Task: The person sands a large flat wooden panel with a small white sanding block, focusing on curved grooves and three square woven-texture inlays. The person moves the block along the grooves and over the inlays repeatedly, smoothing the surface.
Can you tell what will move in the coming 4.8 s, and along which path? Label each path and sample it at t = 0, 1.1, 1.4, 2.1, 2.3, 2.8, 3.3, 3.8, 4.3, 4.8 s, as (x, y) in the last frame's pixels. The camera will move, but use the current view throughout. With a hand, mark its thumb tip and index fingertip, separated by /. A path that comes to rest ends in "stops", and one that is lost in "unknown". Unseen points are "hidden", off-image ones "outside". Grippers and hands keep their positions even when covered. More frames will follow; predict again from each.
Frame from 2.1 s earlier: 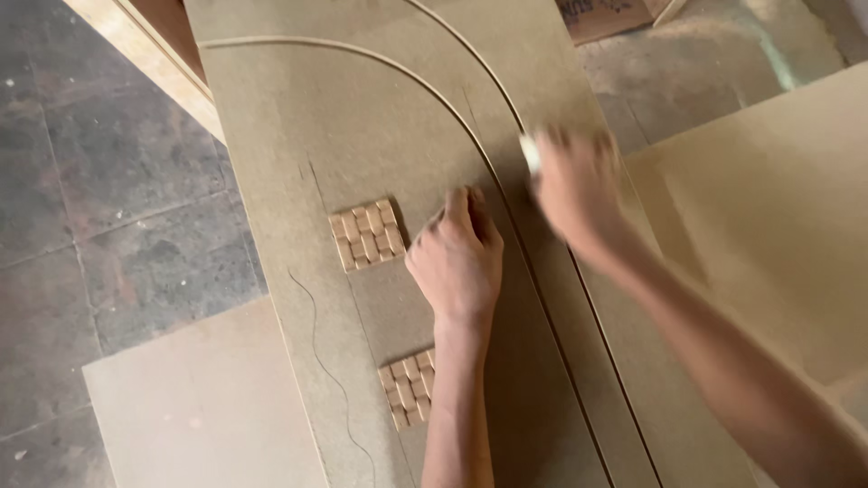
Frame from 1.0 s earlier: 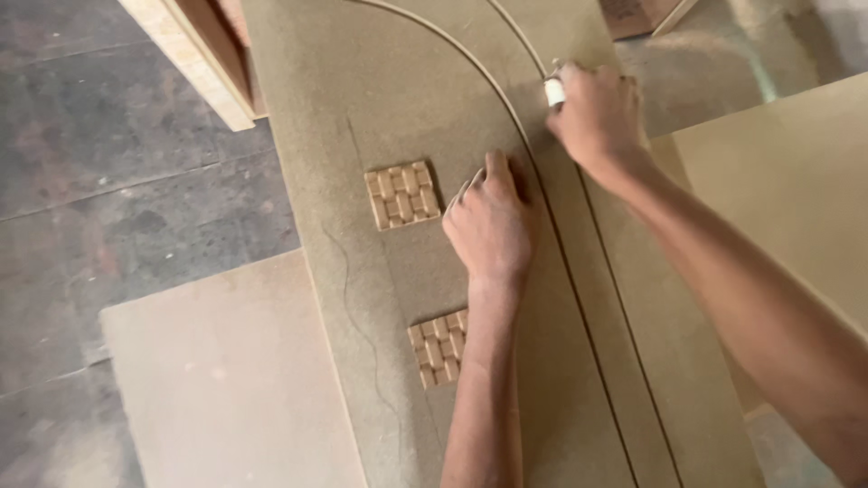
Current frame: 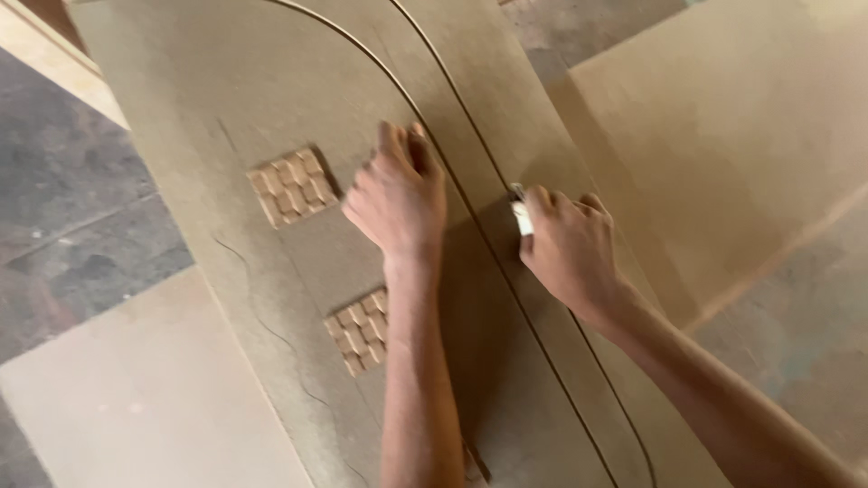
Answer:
small folded brown sandpaper: (401, 134) (402, 110) (447, 212) (558, 464) outside outside outside (553, 344) (525, 285) (436, 108)
folded pale-backed sandpaper pad: (518, 199) (630, 377) (583, 292) (594, 477) (634, 469) (741, 449) (732, 435) (673, 264) hidden hidden
left hand: (406, 125)/(402, 152) (417, 113)/(392, 110) (410, 110)/(384, 108) (577, 458)/(563, 462) outside outside outside (559, 349)/(547, 347) (537, 306)/(527, 300) (439, 129)/(437, 127)
right hand: (545, 255)/(544, 220) (665, 412)/(653, 392) (604, 334)/(601, 294) outside/(579, 434) (669, 464)/(646, 423) (728, 454)/(702, 436) (717, 445)/(695, 426) (651, 262)/(649, 243) (625, 253)/(625, 227) (626, 254)/(623, 229)

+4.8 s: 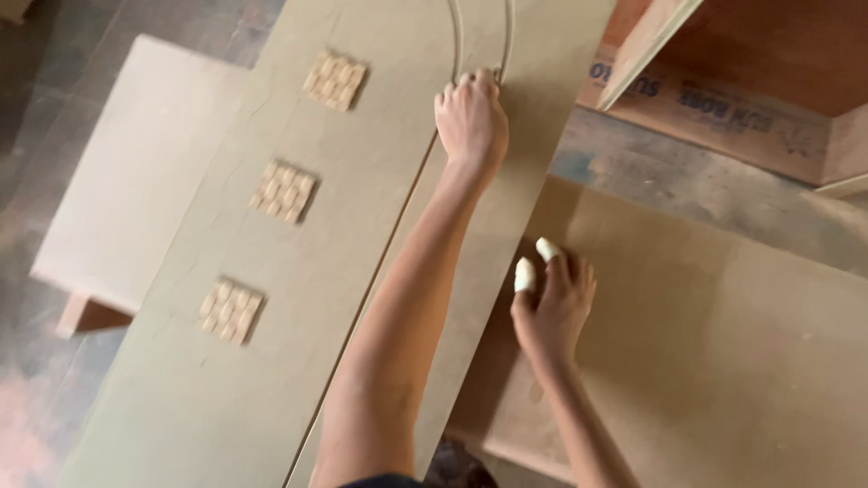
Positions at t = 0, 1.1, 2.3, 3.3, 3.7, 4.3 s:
large grooved wooden panel with woven squares: (339, 217) (339, 217) (339, 217) (323, 264) (309, 273) (262, 258)
small folded brown sandpaper: (494, 76) (436, 199) (378, 332) (466, 137) (452, 154) (438, 266)
left hand: (485, 90)/(487, 92) (430, 228)/(425, 202) (374, 370)/(372, 345) (453, 165)/(449, 144) (441, 191)/(440, 162) (412, 283)/(421, 257)
right hand: (526, 263)/(541, 246) (520, 263)/(528, 248) (498, 254)/(508, 241) (505, 38)/(525, 4) (511, 25)/(537, 8) (553, 165)/(600, 154)

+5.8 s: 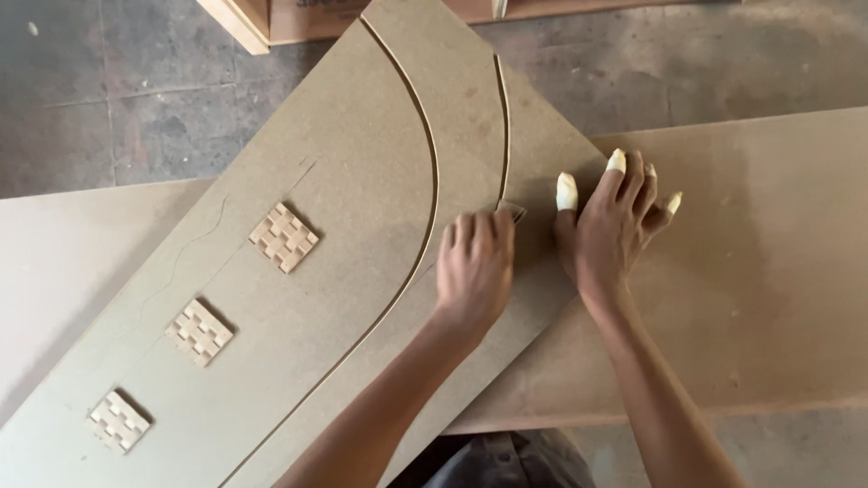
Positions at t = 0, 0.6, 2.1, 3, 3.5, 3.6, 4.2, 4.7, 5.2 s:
small folded brown sandpaper: (510, 213) (488, 222) (489, 83) (486, 186) (491, 212) (447, 299) (355, 404) (375, 371) (391, 354)
left hand: (483, 262)/(485, 225) (483, 235)/(485, 204) (492, 98)/(478, 84) (489, 215)/(477, 187) (482, 248)/(476, 211) (453, 315)/(446, 280) (346, 418)/(353, 385) (369, 399)/(371, 362) (388, 371)/(389, 339)
right hand: (563, 184)/(618, 160) (570, 183)/(624, 159) (565, 182)/(618, 155) (550, 195)/(608, 163) (548, 197)/(607, 166) (547, 199)/(609, 168) (537, 209)/(601, 179) (536, 207)/(600, 183) (535, 198)/(598, 172)

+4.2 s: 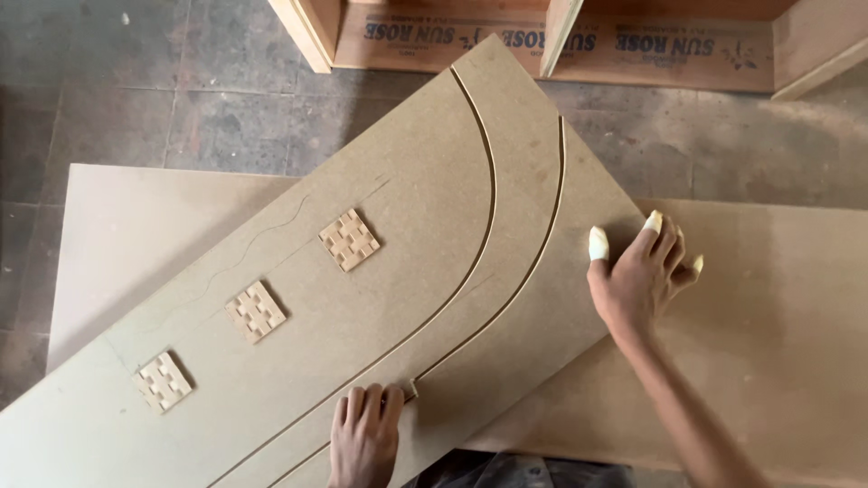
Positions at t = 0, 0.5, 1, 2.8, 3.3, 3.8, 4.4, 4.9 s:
small folded brown sandpaper: (408, 390) (427, 362) (442, 349) (456, 331) (499, 334) (336, 425) (393, 377) (439, 352)
left hand: (398, 403)/(408, 372) (418, 389)/(425, 353) (436, 365)/(443, 335) (445, 368)/(452, 326) (475, 367)/(483, 336) (322, 444)/(327, 428) (385, 392)/(377, 379) (430, 359)/(431, 343)

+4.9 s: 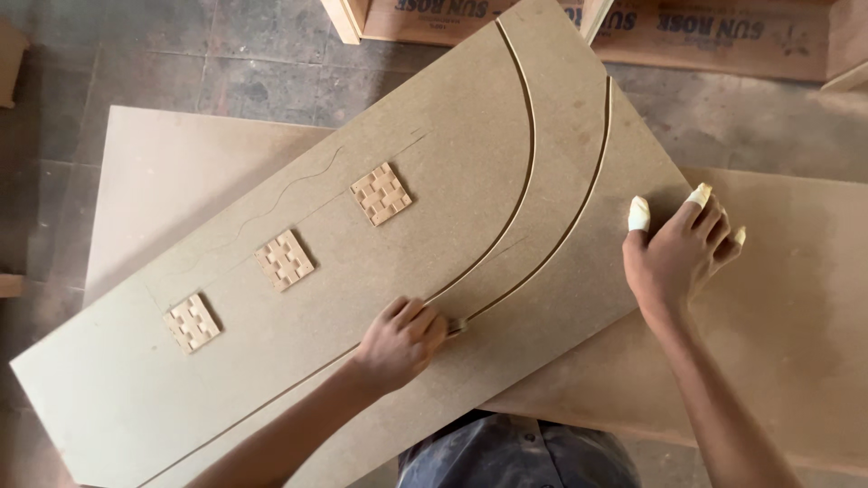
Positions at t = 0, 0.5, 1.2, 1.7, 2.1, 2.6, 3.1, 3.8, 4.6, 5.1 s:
small folded brown sandpaper: (454, 327) (590, 116) (588, 106) (587, 113) (590, 120) (490, 303) (384, 385) (350, 377) (375, 374) (478, 342)
folded pale-backed sandpaper pad: hidden hidden hidden hidden hidden hidden hidden (489, 305) (523, 263) (587, 209)
left hand: (445, 333)/(447, 317) (590, 131)/(575, 134) (585, 119)/(579, 113) (583, 126)/(576, 111) (583, 146)/(575, 137) (474, 318)/(476, 303) (381, 406)/(386, 390) (356, 371)/(359, 366) (384, 372)/(376, 361) (486, 342)/(462, 319)
right hand: (639, 202)/(704, 188) (628, 204)/(696, 186) (635, 200)/(704, 182) (635, 205)/(705, 186) (634, 210)/(704, 192) (650, 221)/(713, 200) (509, 345)/(508, 319) (510, 340)/(480, 318) (531, 283)/(507, 274) (590, 248)/(576, 237)

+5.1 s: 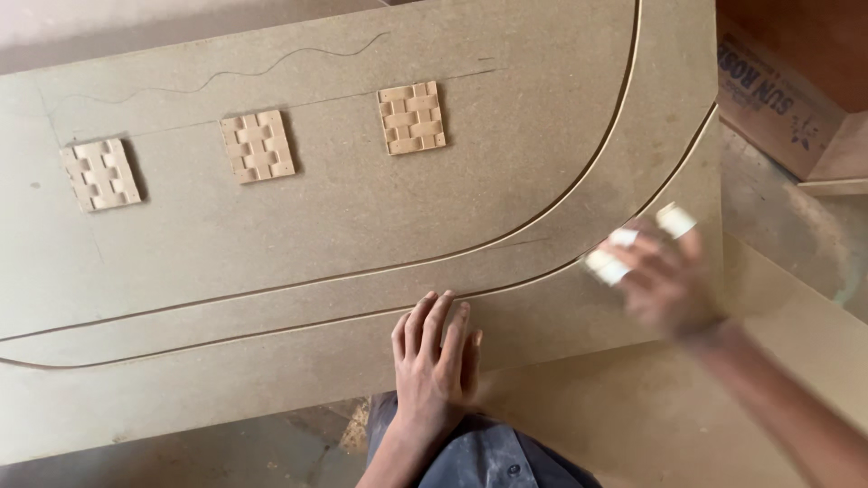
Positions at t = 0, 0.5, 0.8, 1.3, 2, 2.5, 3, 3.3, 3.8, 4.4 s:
small folded brown sandpaper: (464, 332) (478, 313) (478, 307) (479, 305) (479, 300) hidden hidden hidden hidden hidden
folded pale-backed sandpaper pad: (621, 244) (592, 256) (658, 217) (756, 110) (786, 37) (673, 186) (485, 277) (338, 290) (283, 296) (561, 254)
left hand: (471, 335)/(458, 302) (484, 314)/(462, 278) (484, 309)/(461, 278) (489, 303)/(461, 273) (489, 302)/(466, 272) (466, 313)/(446, 280) (313, 378)/(289, 352) (195, 394)/(166, 372) (140, 393)/(109, 375) (218, 379)/(168, 344)
right hand: (601, 280)/(596, 265) (587, 291)/(567, 281) (629, 244)/(616, 244) (712, 156)/(701, 155) (795, 54)/(777, 53) (686, 209)/(652, 200) (476, 291)/(468, 278) (363, 302)/(346, 296) (298, 308)/(280, 296) (559, 271)/(556, 254)

